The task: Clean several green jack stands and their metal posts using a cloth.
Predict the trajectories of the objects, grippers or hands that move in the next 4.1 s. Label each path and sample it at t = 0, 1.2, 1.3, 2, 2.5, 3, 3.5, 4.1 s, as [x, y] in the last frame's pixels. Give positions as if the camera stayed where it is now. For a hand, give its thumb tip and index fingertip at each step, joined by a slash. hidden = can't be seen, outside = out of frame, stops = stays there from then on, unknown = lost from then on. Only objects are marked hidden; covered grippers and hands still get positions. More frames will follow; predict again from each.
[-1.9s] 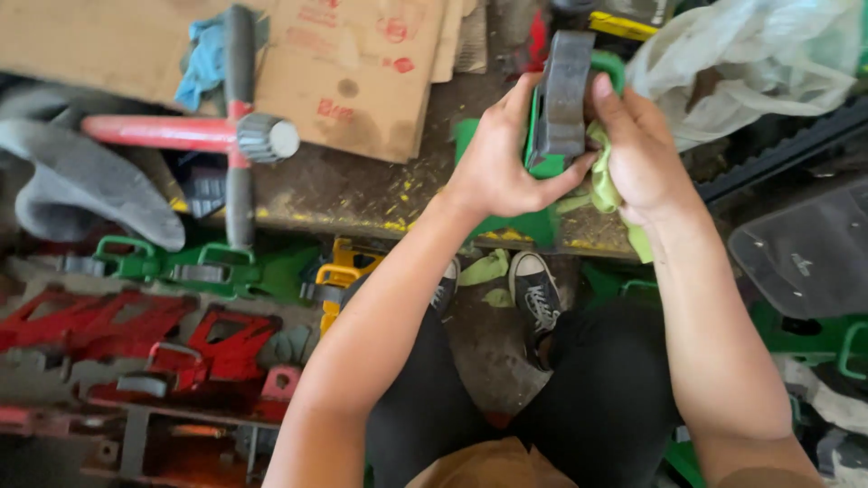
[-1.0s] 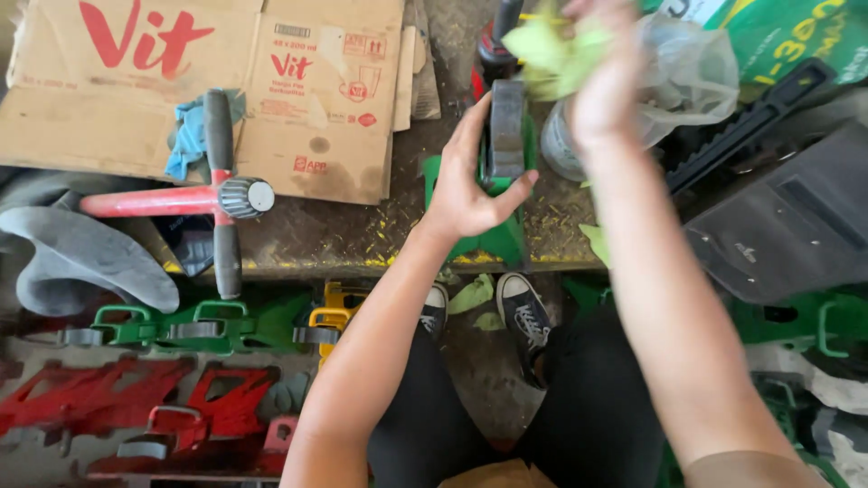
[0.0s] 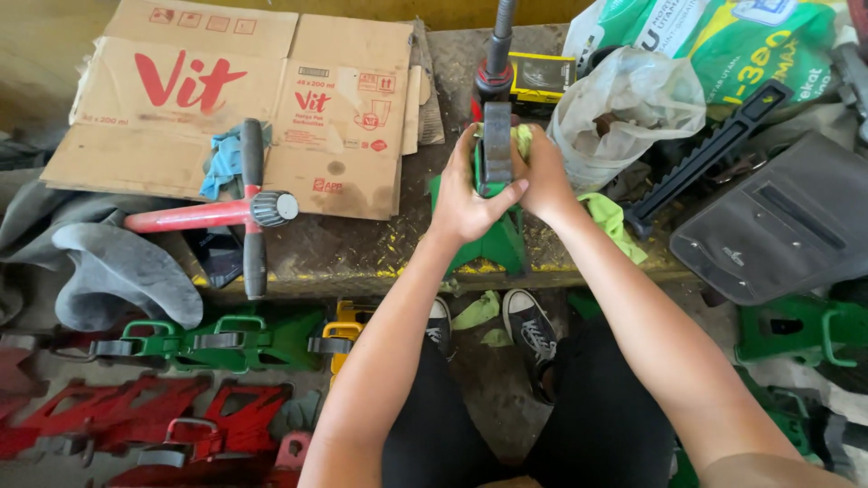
green jack stand base: [486, 230] [494, 226] [498, 225] [493, 215] [489, 224] [503, 220] [505, 218] [516, 228]
dark toothed metal jack post: [496, 144] [502, 141] [509, 135] [488, 124] [489, 128] [490, 151] [491, 136] [437, 197]
light green wiping cloth: [522, 140] [531, 145] [532, 135] [534, 127] [520, 131] [491, 118] [480, 98] [429, 163]
left hand: [523, 187]/[470, 124] [531, 186]/[507, 132] [536, 180]/[508, 124] [516, 160]/[484, 110] [499, 169]/[471, 107] [482, 161]/[468, 100] [487, 158]/[449, 94] [449, 166]/[428, 137]
right hand: [508, 141]/[514, 137] [548, 99]/[513, 119] [558, 97]/[529, 109] [536, 126]/[532, 138] [514, 174]/[506, 130] [525, 109]/[500, 76] [478, 88]/[464, 64] [435, 149]/[412, 110]

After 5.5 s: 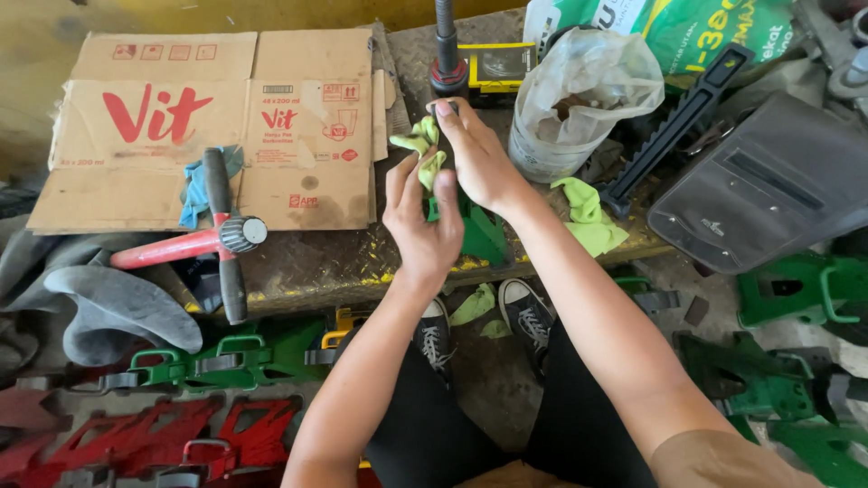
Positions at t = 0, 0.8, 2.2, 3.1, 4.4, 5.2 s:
green jack stand base: [477, 230] [461, 229] [456, 211] [455, 216] [423, 248] [404, 240]
dark toothed metal jack post: [445, 146] [458, 146] [467, 127] [454, 128] [367, 140] [200, 320]
light green wiping cloth: [425, 149] [435, 137] [441, 185] [430, 154] [328, 132] [46, 276]
left hand: [450, 174]/[431, 150] [432, 159]/[439, 140] [440, 180]/[439, 188] [427, 157]/[433, 154] [404, 135]/[349, 100] [82, 355]/[113, 246]
right hand: [445, 106]/[434, 110] [456, 106]/[454, 115] [481, 123]/[479, 127] [469, 134]/[467, 125] [427, 183]/[425, 156] [400, 189]/[417, 191]

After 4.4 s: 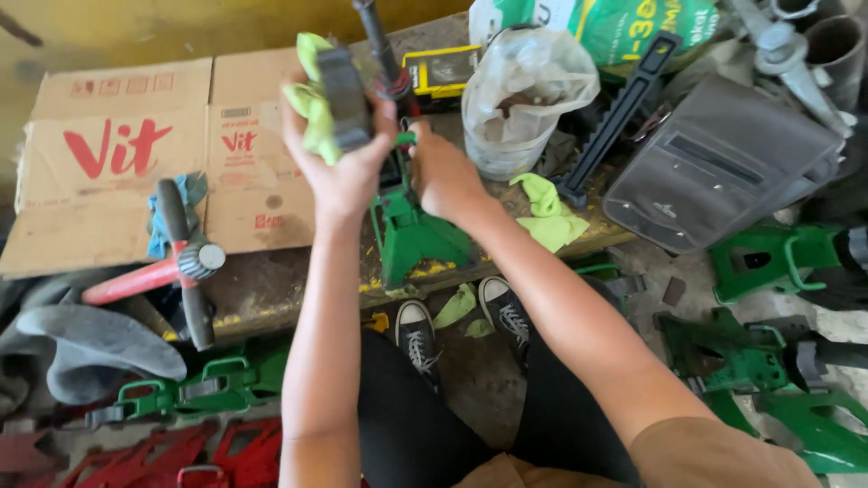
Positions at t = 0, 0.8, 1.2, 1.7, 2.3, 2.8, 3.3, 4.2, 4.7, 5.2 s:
green jack stand base: [414, 228] [396, 220] [420, 187] stops
dark toothed metal jack post: [353, 115] [176, 297] [360, 251] [374, 220] [461, 217] [431, 214] [474, 240] [432, 192] [416, 214] [397, 226]
light green wiping cloth: [312, 106] [11, 250] [332, 165] [359, 185] [445, 179] [421, 161] [494, 199] [443, 212] [441, 211] [429, 220]
left hand: [391, 109]/[333, 72] [53, 331]/[80, 221] [295, 243]/[335, 151] [396, 220]/[364, 154] [486, 221]/[397, 138] [395, 236]/[466, 133] [425, 272]/[446, 121] [384, 261]/[441, 176] [325, 306]/[400, 202] [353, 307]/[416, 199]
right hand: [420, 161]/[417, 134] [392, 168]/[410, 170] [389, 168]/[321, 147] [422, 162]/[375, 169] [509, 139]/[472, 167] [503, 164]/[466, 150] [524, 210]/[502, 193] [421, 249]/[418, 243] [435, 241]/[434, 214] [435, 252]/[441, 228]

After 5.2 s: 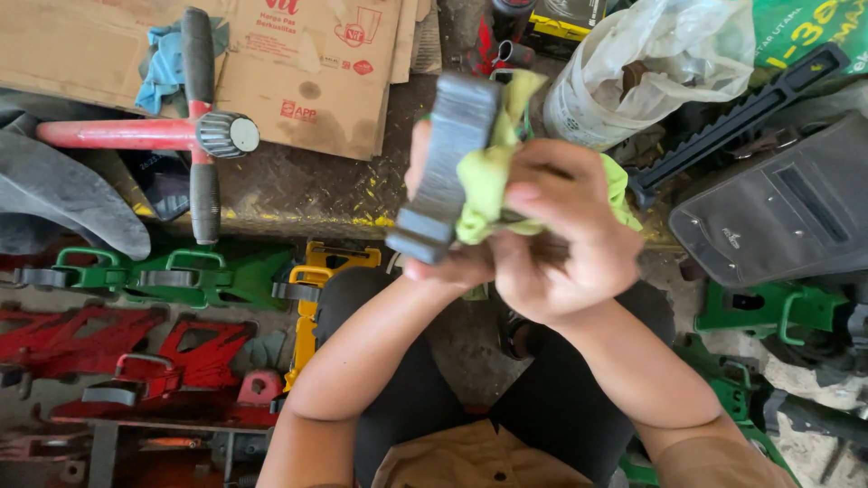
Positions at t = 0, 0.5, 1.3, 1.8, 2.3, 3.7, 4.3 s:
dark toothed metal jack post: [445, 169] [377, 140] [303, 114] [313, 116] [324, 142] [317, 136] [488, 232]
light green wiping cloth: [491, 169] [438, 177] [455, 158] [472, 166] [503, 175] [482, 170] [520, 249]
left hand: [385, 271]/[464, 134] [285, 235]/[424, 133] [112, 154]/[232, 62] [119, 153]/[257, 63] [120, 119]/[252, 77] [141, 141]/[287, 103] [466, 295]/[491, 108]
right hand: [487, 211]/[510, 185] [449, 206]/[449, 184] [455, 192]/[450, 170] [475, 190]/[469, 178] [503, 172]/[501, 162] [476, 177]/[480, 161] [595, 320]/[518, 171]

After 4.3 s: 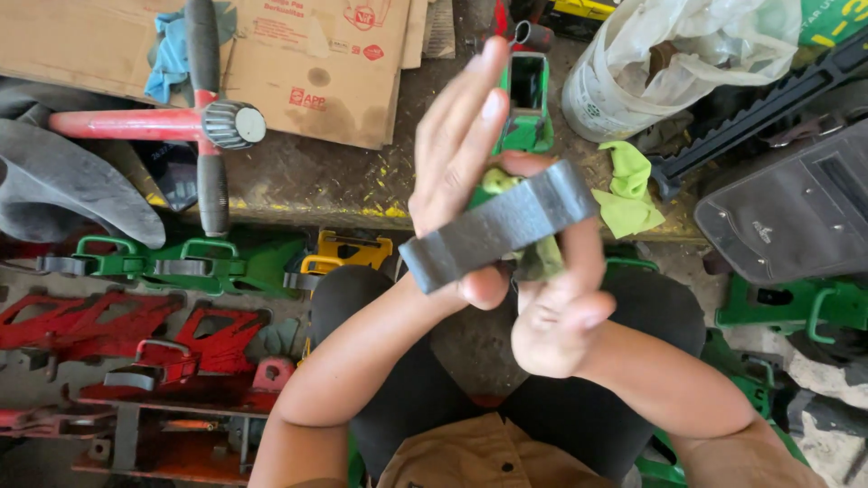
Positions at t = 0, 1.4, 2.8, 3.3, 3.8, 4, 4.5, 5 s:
dark toothed metal jack post: [496, 226] [481, 250] [482, 265] [467, 282] [496, 282] [497, 277] [494, 282] [496, 295]
light green wiping cloth: [529, 244] [548, 232] [622, 200] [520, 203] [519, 170] [507, 201] [516, 205] [525, 209]
left hand: [474, 289]/[500, 102] [489, 192]/[554, 211] [505, 172]/[508, 267] [523, 244]/[522, 259] [566, 295]/[517, 306] [567, 305]/[505, 316] [546, 342]/[527, 306] [525, 357]/[494, 335]
right hand: [605, 314]/[527, 166] [588, 215]/[553, 207] [663, 217]/[601, 198] [557, 233]/[498, 222] [532, 125]/[507, 144] [554, 149]/[500, 219] [524, 144]/[500, 220] [537, 154]/[524, 245]

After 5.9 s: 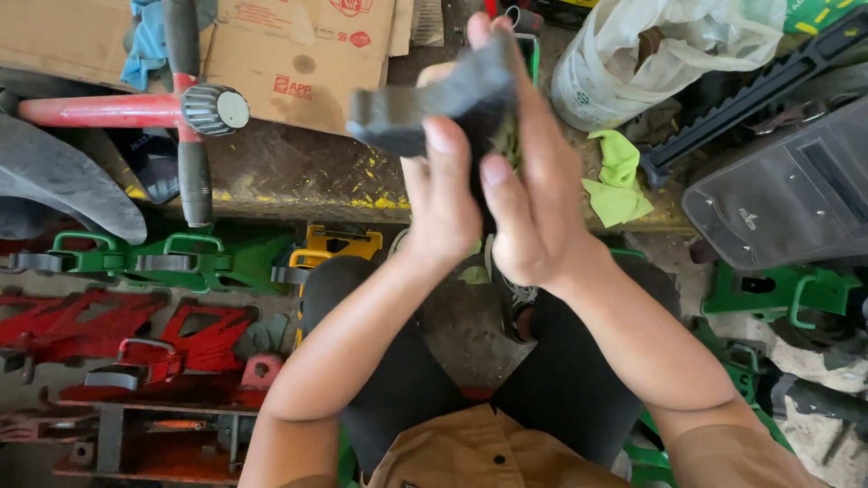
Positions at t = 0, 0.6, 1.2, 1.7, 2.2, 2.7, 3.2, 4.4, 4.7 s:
dark toothed metal jack post: [448, 122] [385, 118] [356, 127] [370, 124] [380, 133] [386, 134] [409, 117] [305, 100] [312, 98]
light green wiping cloth: [507, 142] [476, 168] [564, 159] [625, 220] [544, 236] [538, 217] [563, 222] [494, 185] [475, 196]
left hand: [439, 125]/[482, 89] [389, 155]/[402, 46] [139, 43]/[239, 40] [181, 46]/[268, 55] [212, 53]/[287, 54] [225, 46]/[293, 41] [280, 63]/[342, 61] [201, 73]/[196, 70] [218, 56]/[191, 61]
right hand: [492, 151]/[505, 49] [475, 171]/[499, 135] [531, 147]/[547, 130] [645, 182]/[663, 171] [535, 223]/[513, 194] [451, 231]/[505, 189] [506, 173]/[529, 151] [457, 188]/[470, 128] [433, 213]/[449, 127]

